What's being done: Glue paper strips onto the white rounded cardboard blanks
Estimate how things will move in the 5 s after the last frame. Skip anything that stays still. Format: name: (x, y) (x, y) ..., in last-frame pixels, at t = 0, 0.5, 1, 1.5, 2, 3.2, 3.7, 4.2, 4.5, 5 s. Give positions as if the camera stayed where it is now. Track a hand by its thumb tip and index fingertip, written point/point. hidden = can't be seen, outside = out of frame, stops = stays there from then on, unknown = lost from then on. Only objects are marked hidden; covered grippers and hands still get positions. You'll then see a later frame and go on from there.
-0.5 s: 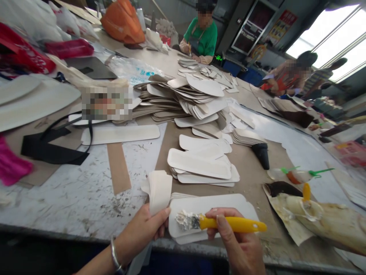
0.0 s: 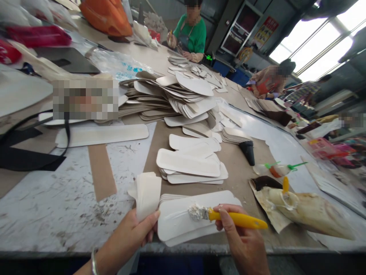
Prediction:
yellow-handled glue brush: (226, 217) (259, 215) (222, 224) (279, 227) (219, 225) (223, 234) (235, 231) (253, 233) (197, 221) (186, 208)
bundle of paper strips: (147, 202) (147, 201) (147, 201) (148, 202) (146, 210) (163, 218) (150, 222) (129, 218) (136, 218) (140, 213)
single paper strip: hidden hidden hidden hidden hidden (206, 207) (218, 205) (239, 233) (207, 246) (201, 226)
left hand: (164, 209)/(154, 231) (164, 213)/(153, 237) (163, 211)/(151, 238) (166, 210)/(156, 231) (168, 223)/(169, 237) (200, 229)/(190, 220) (184, 227)/(175, 211) (158, 214)/(155, 229) (164, 216)/(157, 238) (166, 216)/(159, 222)
right hand: (222, 211)/(218, 211) (255, 210)/(250, 207) (221, 223)/(214, 219) (265, 221)/(263, 212) (207, 214)/(198, 227) (202, 223)/(196, 228) (219, 211)/(211, 220) (225, 229)/(227, 242) (188, 233)/(200, 236) (183, 225)/(190, 219)

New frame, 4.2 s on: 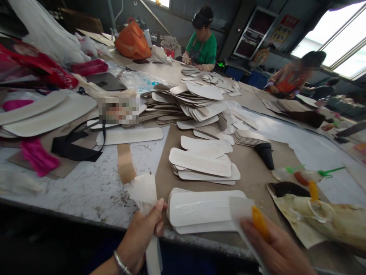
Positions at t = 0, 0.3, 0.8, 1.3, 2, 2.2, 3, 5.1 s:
yellow-handled glue brush: (260, 226) (204, 213) (195, 201) (198, 199) (240, 210) (259, 210) (247, 202) (267, 183)
bundle of paper strips: (146, 200) (151, 201) (154, 199) (157, 198) (157, 196) (158, 197) (161, 192) (157, 152)
white rounded cardboard blank: (208, 209) (208, 209) (208, 209) (208, 209) (208, 209) (208, 209) (208, 209) (210, 167)
single paper strip: (246, 225) (215, 238) (210, 223) (201, 218) (203, 207) (205, 209) (200, 210) (210, 168)
left hand: (168, 199)/(166, 214) (174, 202)/(168, 222) (176, 203)/(170, 211) (178, 204)/(170, 218) (178, 204)/(169, 221) (179, 204)/(169, 223) (180, 205)/(167, 225) (172, 156)/(167, 166)
right hand: (231, 219)/(233, 234) (196, 222)/(207, 227) (191, 215)/(198, 212) (193, 209)/(194, 206) (231, 208)/(233, 213) (246, 205)/(247, 212) (243, 202)/(245, 206) (252, 167)/(256, 180)

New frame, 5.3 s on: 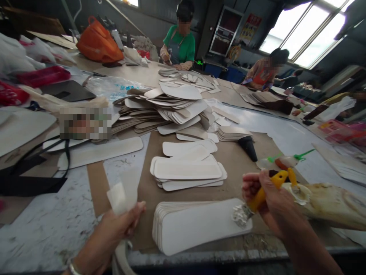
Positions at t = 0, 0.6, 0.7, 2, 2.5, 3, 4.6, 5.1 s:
yellow-handled glue brush: (260, 197) (204, 235) (207, 238) (211, 245) (275, 255) hidden (254, 224) (247, 219)
bundle of paper strips: (122, 200) (147, 221) (146, 222) (136, 231) (136, 230) (143, 223) (151, 225) (150, 225)
single paper strip: hidden hidden hidden (152, 217) (244, 242) hidden (205, 227) (201, 227)
left hand: (146, 202)/(143, 213) (166, 234)/(159, 223) unknown
right hand: (258, 170)/(243, 179) (195, 228)/(199, 232) (198, 229)/(201, 234) (198, 234)/(191, 235) (253, 226)/(257, 225) unknown

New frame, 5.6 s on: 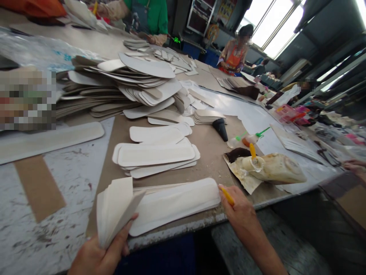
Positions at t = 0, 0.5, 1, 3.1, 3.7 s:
yellow-handled glue brush: (229, 199) (241, 207) (224, 176) (208, 214) (154, 223)
bundle of paper strips: (114, 215) (95, 223) (88, 189) (91, 213) (101, 223)
white rounded cardboard blank: (176, 205) (187, 204) (168, 179) (162, 159) (162, 159)
single paper strip: (176, 204) (187, 204) (169, 181) (162, 159) (162, 159)
left hand: (134, 223)/(135, 217) (123, 212)/(128, 210) (121, 179)/(108, 201) (115, 209)/(125, 226) (130, 224)/(133, 239)
right hand: (224, 192)/(218, 188) (221, 190)/(222, 193) (205, 165)/(214, 176) (191, 204)/(188, 214) (127, 212)/(135, 221)

